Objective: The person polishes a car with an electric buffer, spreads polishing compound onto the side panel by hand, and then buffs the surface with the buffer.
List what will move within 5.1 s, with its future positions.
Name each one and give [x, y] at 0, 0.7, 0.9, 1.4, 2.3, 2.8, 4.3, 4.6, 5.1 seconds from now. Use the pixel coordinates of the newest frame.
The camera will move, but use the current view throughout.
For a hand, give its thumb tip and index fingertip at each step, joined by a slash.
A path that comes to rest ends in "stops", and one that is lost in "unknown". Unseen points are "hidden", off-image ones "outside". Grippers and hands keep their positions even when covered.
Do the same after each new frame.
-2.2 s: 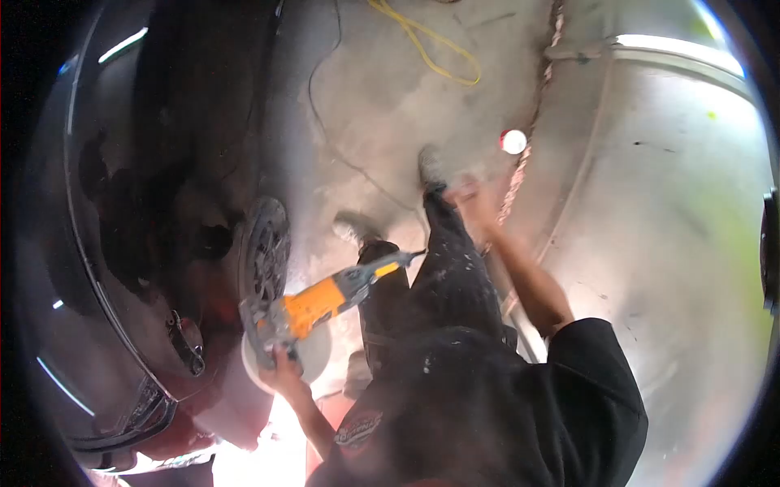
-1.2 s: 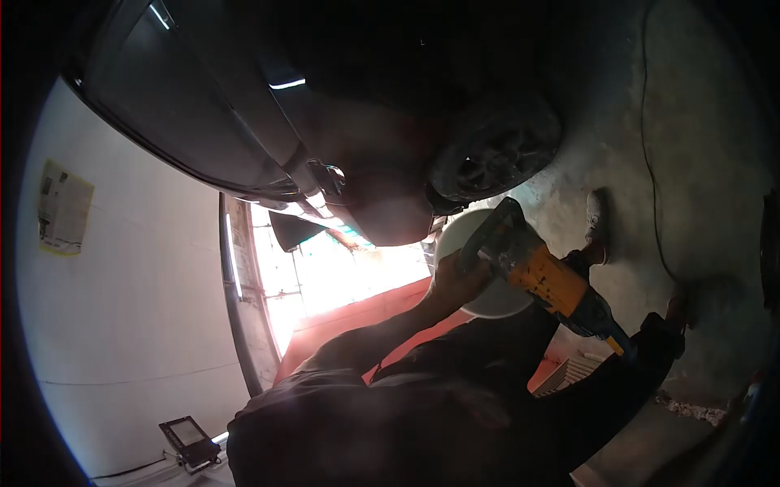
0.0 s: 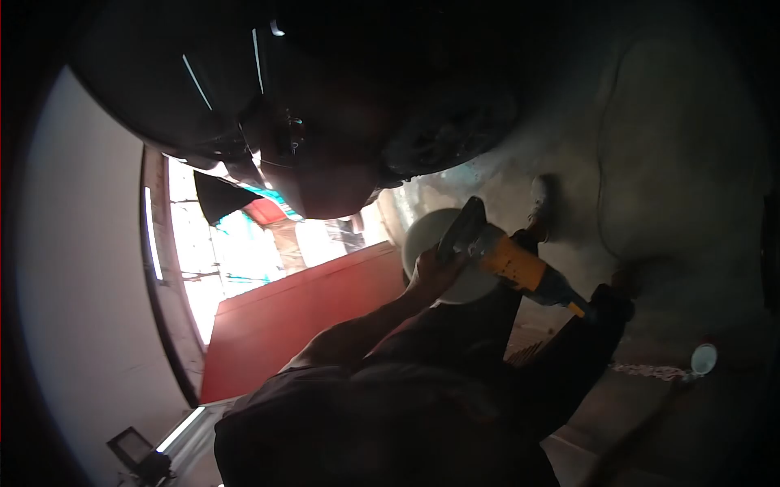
orange electric buffer with wool pad: [502, 259] [379, 267] [361, 276] [359, 297] [350, 283] [351, 276] [339, 275] stops
left hand: [465, 255]/[456, 250] [373, 268]/[376, 264] [359, 280]/[361, 280] [354, 304]/[357, 305] [348, 287]/[351, 288] [348, 280]/[351, 279] [336, 278]/[340, 279] stops
right hand: [697, 370]/[699, 372] [344, 249]/[345, 233] [291, 233]/[279, 219] [293, 212]/[275, 199] [306, 224]/[294, 214] [284, 208]/[272, 198] [282, 237]/[271, 221] [291, 239]/[281, 227] [274, 229]/[262, 215]

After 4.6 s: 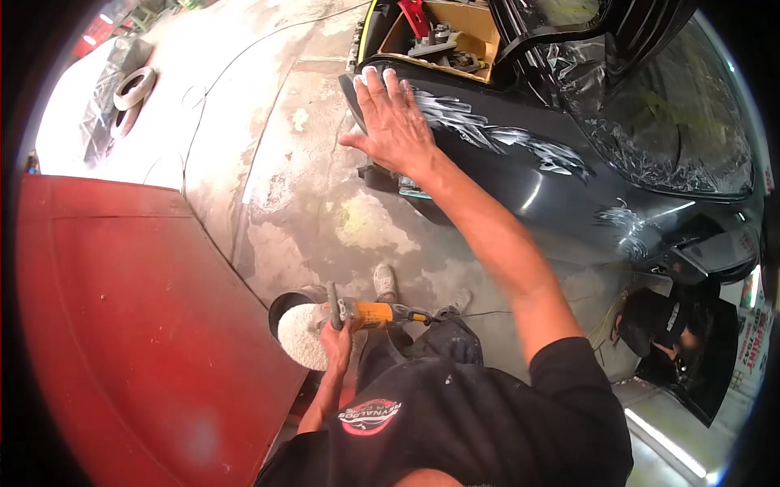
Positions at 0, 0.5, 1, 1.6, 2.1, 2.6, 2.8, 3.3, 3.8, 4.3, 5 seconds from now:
orange electric buffer with wool pad: [360, 315] [351, 310] [352, 307] [372, 314] [429, 351] [508, 394] [535, 388] [528, 381] [544, 384] [543, 379] [542, 374]
small red and white compound tub: [562, 396] [562, 396] [562, 396] [562, 396] [562, 396] [562, 396] [562, 396] [562, 396] hidden hidden [518, 389]
left hand: [347, 320]/[343, 322] [341, 312]/[337, 314] [341, 314]/[338, 317] [357, 314]/[353, 315] [415, 353]/[407, 343] [515, 393]/[513, 386] [542, 388]/[545, 376] [536, 382]/[538, 373] [549, 391]/[549, 383] [552, 375]/[553, 365] [548, 378]/[549, 367]
right hand: [343, 151]/[358, 91] [524, 182]/[572, 148] [345, 159]/[335, 108] [567, 230]/[602, 233] [561, 359]/[575, 357] [543, 415]/[547, 419] [541, 411]/[548, 415] [550, 404]/[558, 409] [549, 399]/[554, 400] [544, 406]/[546, 407] [491, 391]/[497, 391]

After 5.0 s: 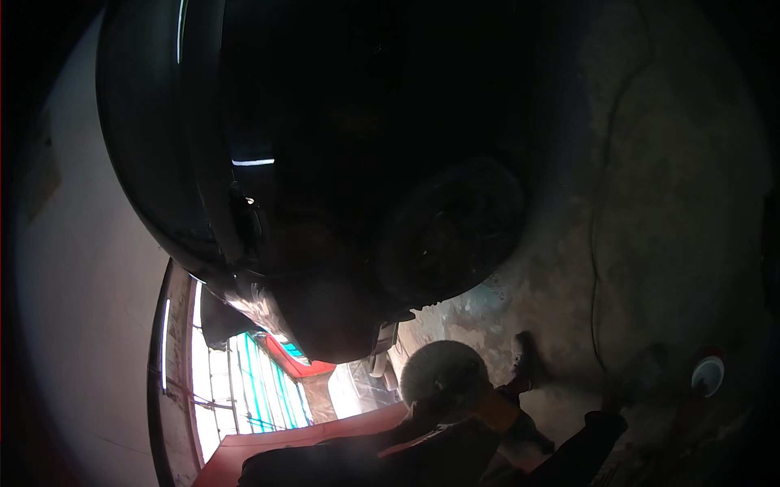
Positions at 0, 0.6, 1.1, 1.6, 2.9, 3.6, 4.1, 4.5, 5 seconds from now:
orange electric buffer with wool pad: [484, 405] [473, 407] [466, 416] [472, 409] [370, 405] [385, 407] [379, 406] [381, 399] [383, 399]
left hand: [454, 412]/[455, 396] [457, 428]/[459, 410] [454, 430]/[457, 410] [444, 409]/[440, 392] [361, 415]/[363, 415] [377, 415]/[379, 419] [374, 411]/[377, 414] [377, 404]/[380, 406] [376, 404]/[378, 407]
right hand: [686, 395]/[704, 384] [709, 382]/[720, 374] [719, 382]/[736, 367] [683, 388]/[709, 371] [309, 330]/[303, 314] [295, 302]/[284, 285] [312, 361]/[302, 345] [314, 343]/[305, 328] [339, 348]/[331, 336]

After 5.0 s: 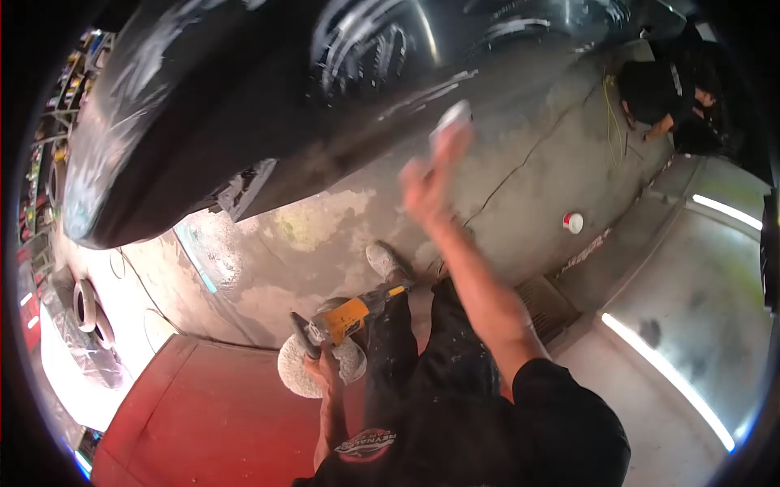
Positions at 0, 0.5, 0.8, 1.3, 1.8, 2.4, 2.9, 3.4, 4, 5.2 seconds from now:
orange electric buffer with wool pad: [338, 323] [359, 312] [365, 311] [401, 312] [464, 294] [503, 262] [509, 261] [510, 267] [430, 313] [371, 334]
left hand: [324, 342]/[328, 348] [343, 332]/[342, 334] [349, 329]/[349, 334] [383, 334]/[382, 342] [460, 298]/[447, 305] [506, 272]/[498, 267] [513, 274]/[506, 269] [512, 285]/[506, 286] [430, 332]/[420, 335] [375, 349]/[373, 351]
right hand: [393, 170]/[446, 123] [480, 96]/[513, 88] [549, 97]/[538, 89] [547, 265]/[560, 266] [576, 234]/[578, 235] [557, 237]/[558, 239] [562, 234]/[565, 237] [563, 247]/[567, 242] [379, 240]/[374, 189] [183, 315]/[126, 269]

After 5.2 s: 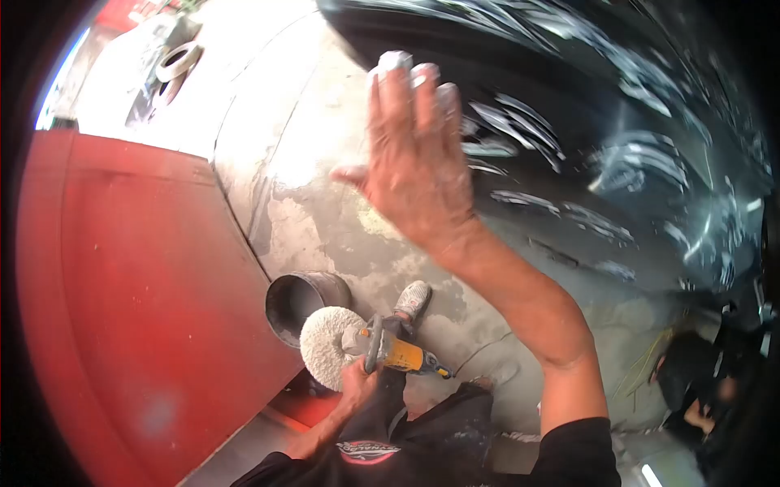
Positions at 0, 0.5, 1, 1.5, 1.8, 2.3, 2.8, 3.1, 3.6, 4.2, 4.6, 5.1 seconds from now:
orange electric buffer with wool pad: [388, 351] [365, 334] [355, 318] [398, 341] [447, 358] [498, 374] [488, 360] [469, 358] [471, 357] [484, 368] [494, 376] [498, 377]
left hand: [379, 364]/[374, 364] [359, 346]/[357, 348] [340, 329]/[338, 329] [378, 349]/[373, 348] [426, 366]/[419, 369] [482, 388]/[474, 386] [476, 374]/[463, 367] [454, 369]/[445, 366] [456, 363]/[449, 356] [487, 371]/[477, 369] [490, 389]/[488, 380] [496, 388]/[491, 385]
right hand: [341, 176]/[381, 83] [318, 92]/[318, 51] [324, 123]/[331, 57] [648, 292]/[687, 281] [654, 292]/[676, 287] [665, 286]/[672, 284] [587, 261]/[620, 229] [701, 273]/[721, 277] [731, 297]/[740, 287] [568, 418]/[571, 424] [559, 407]/[556, 410] [559, 406]/[555, 409]

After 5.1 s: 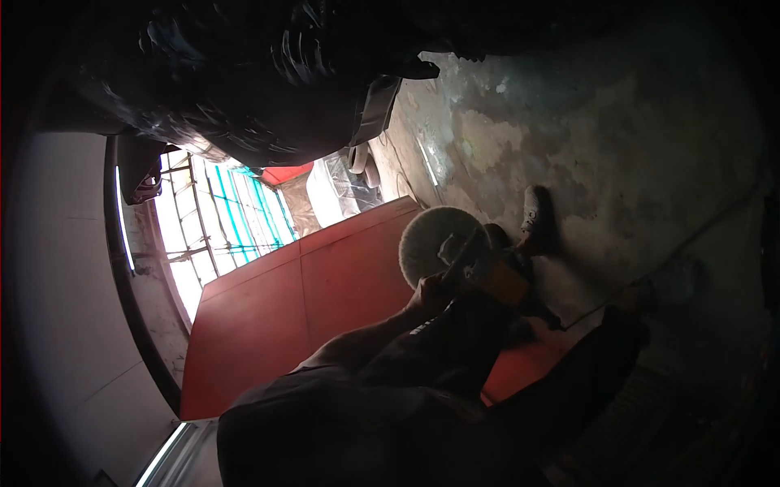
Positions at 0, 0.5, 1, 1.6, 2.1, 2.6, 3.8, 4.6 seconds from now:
orange electric buffer with wool pad: [490, 273] [491, 275] [476, 275] [384, 214] [389, 228] [384, 238] [359, 229] [306, 257]
left hand: [459, 284]/[456, 280] [454, 292]/[450, 290] [445, 292]/[445, 282] [373, 228]/[378, 227] [374, 237]/[375, 241] [371, 247]/[370, 252] [351, 236]/[355, 235] [300, 265]/[308, 260]

